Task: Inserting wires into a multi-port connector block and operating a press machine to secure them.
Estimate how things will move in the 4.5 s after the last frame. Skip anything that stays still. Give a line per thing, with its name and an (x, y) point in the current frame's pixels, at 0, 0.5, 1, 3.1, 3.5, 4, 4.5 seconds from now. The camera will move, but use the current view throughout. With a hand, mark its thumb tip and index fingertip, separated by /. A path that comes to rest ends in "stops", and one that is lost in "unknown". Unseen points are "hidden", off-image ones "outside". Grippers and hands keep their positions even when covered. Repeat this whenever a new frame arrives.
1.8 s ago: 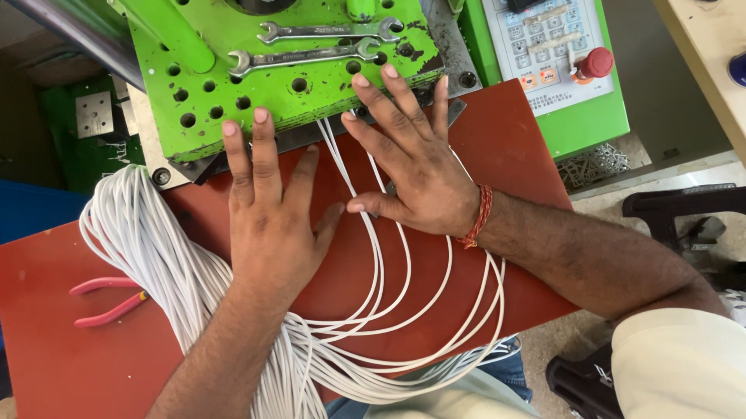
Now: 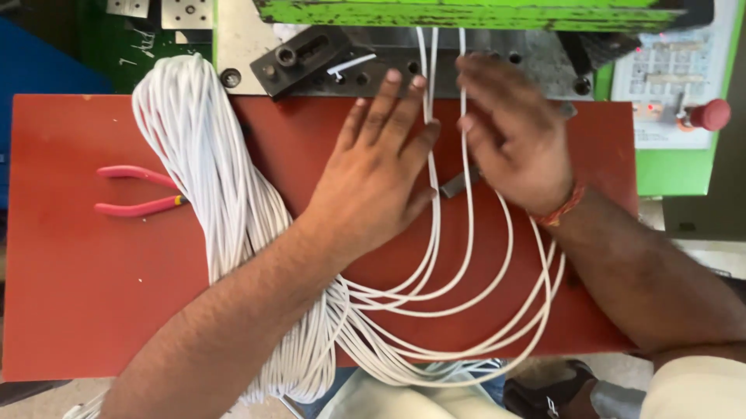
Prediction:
slotted metal connector bar: (462, 182) (462, 182) (462, 182) (462, 182) (462, 182) (494, 139) outside
slotted metal connector bar with plastic stub: hidden hidden hidden (448, 152) (421, 159) (427, 170) (427, 170)
small bunch of white wires: (438, 221) (438, 221) (513, 170) outside hidden hidden hidden
small bunch of white wires: (539, 291) (539, 291) (539, 291) (539, 291) (539, 291) (534, 270) (509, 198)
left hand: (431, 189)/(431, 119) (414, 188)/(409, 121) (397, 121)/(387, 83) outside outside/(132, 418) (437, 284)/(422, 215) (513, 72)/(525, 101)

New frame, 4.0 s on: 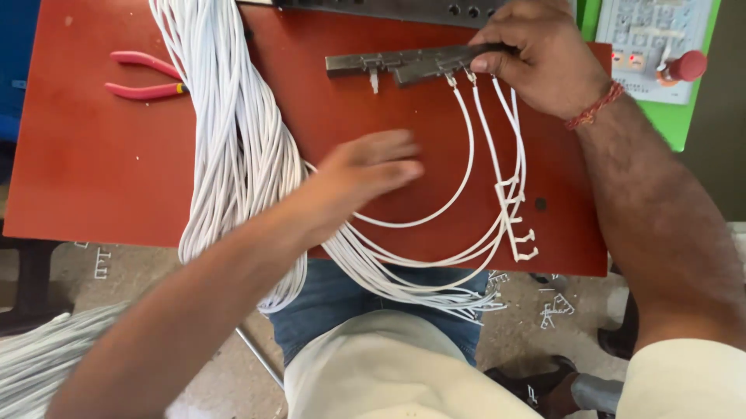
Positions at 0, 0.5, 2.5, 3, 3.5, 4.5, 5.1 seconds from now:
slotted metal connector bar: (464, 61) outside hidden hidden hidden hidden hidden
small bunch of white wires: (495, 180) (477, 121) (450, 148) (448, 152) (431, 142) (442, 157) (442, 157)
left hand: (405, 170)/(401, 134) (482, 7)/(493, 38) outside outside unknown
right hand: (475, 67)/(480, 52) outside outside outside outside (503, 258)/(531, 234) (509, 238)/(534, 218)

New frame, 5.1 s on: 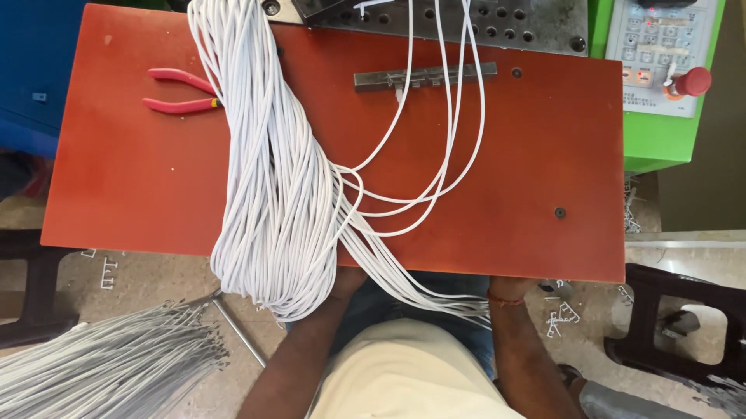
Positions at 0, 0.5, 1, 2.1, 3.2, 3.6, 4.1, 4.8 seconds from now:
slotted metal connector bar with plastic stub: (425, 77) (425, 77) (425, 77) (554, 188) (571, 197) stops
small bunch of white wires: hidden hidden hidden hidden (432, 293) (563, 325) (569, 297) (558, 311)
left hand: (379, 252)/(366, 219) (381, 279)/(388, 266) (416, 310)/(420, 270) (412, 290)/(414, 273) (405, 334)/(395, 317) (537, 346)/(542, 308) (531, 322)/(524, 312) (606, 259)/(592, 271)
right hand: (514, 242)/(539, 223) (548, 258)/(564, 243) (655, 176)/(676, 142) (588, 225)/(607, 206) (477, 350)/(465, 341) (588, 372)/(566, 328) (640, 266)/(616, 227) (636, 334)/(639, 286)

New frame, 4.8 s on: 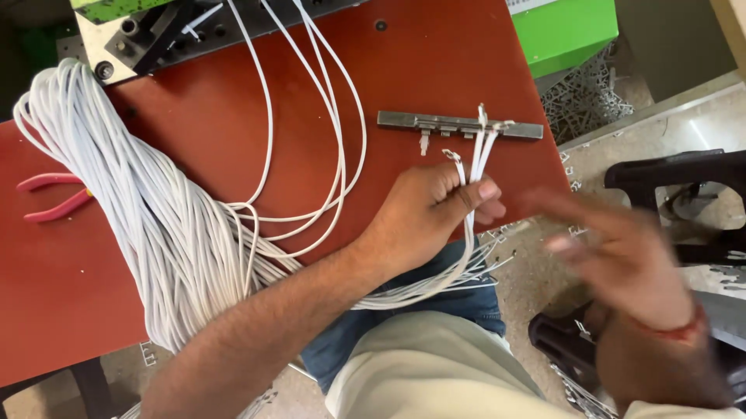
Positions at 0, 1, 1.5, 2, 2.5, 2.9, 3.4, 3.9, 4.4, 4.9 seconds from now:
slotted metal connector bar with plastic stub: (460, 125) (420, 60) (378, 71) stops
small bunch of white wires: (464, 256) (472, 224) (476, 209) (472, 204) (468, 203) (473, 199) (479, 200) stops
left hand: (487, 184)/(489, 198) (368, 112)/(349, 96) (351, 129)/(338, 113) (346, 130)/(333, 116) (346, 133)/(334, 113) (345, 129)/(329, 113) (347, 130)/(334, 114) (346, 130)/(331, 111) (347, 131)/(335, 114) (346, 131)/(333, 117)

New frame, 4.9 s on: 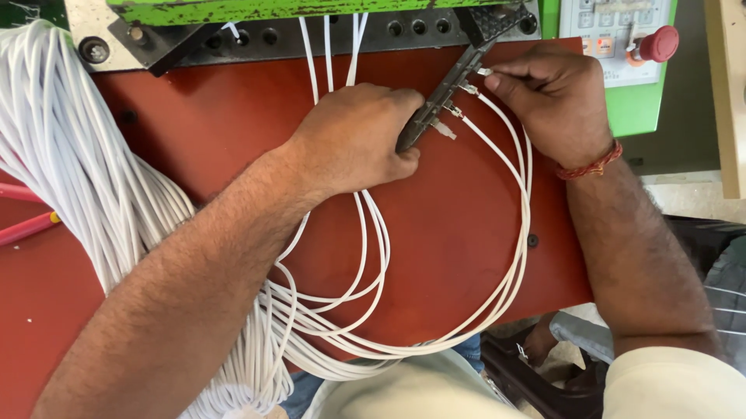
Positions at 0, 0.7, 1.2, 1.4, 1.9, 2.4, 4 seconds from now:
small bunch of white wires: (371, 216) (371, 216) (371, 216) (385, 180) (392, 178) (381, 160) (382, 121)
left hand: (407, 155)/(394, 134) (422, 159)/(406, 122) (355, 29)/outside (345, 2)/outside (376, 13)/(385, 5) outside/(375, 10) outside
right hand: (491, 81)/(494, 76) (494, 78)/(496, 64) (522, 58)/(519, 53) (525, 54)/(521, 49) (526, 47)/(522, 42) (510, 45)/(513, 37) outside

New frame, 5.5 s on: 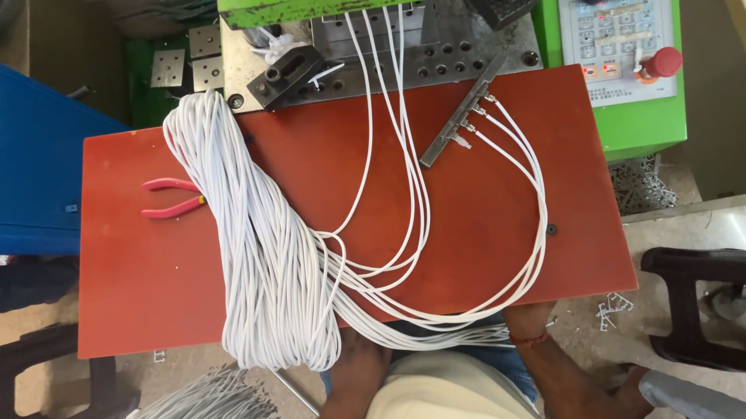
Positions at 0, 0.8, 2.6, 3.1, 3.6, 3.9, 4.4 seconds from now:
left hand: (388, 341)/(375, 317) outside/(381, 401) (440, 195)/(440, 192) unknown
right hand: (558, 274)/(539, 243) (705, 253)/(704, 238) unknown

